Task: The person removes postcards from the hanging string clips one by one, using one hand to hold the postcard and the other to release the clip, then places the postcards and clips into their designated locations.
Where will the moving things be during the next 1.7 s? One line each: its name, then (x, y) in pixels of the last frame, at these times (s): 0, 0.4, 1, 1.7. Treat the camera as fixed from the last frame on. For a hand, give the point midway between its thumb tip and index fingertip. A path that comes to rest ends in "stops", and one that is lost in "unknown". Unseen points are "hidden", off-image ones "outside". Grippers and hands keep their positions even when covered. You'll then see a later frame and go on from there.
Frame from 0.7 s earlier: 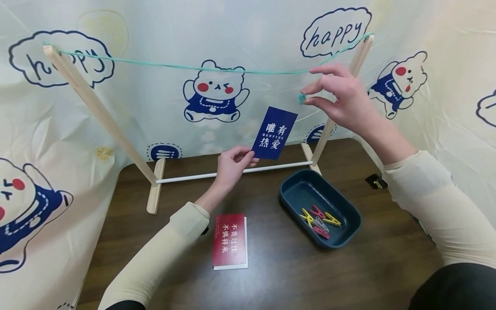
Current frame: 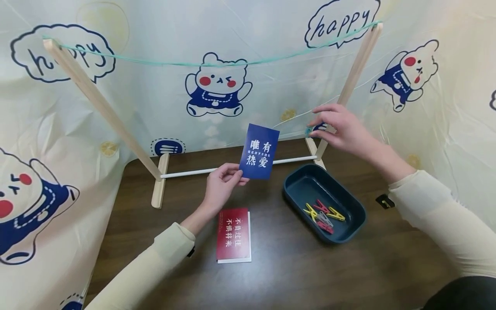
dark blue postcard with white Chinese text: (260, 152) (253, 168) (241, 197) (232, 223)
teal clothespin: (310, 131) (308, 149) (309, 174) (312, 198)
left hand: (236, 170) (231, 187) (220, 217) (209, 239)
right hand: (305, 132) (302, 153) (300, 172) (302, 194)

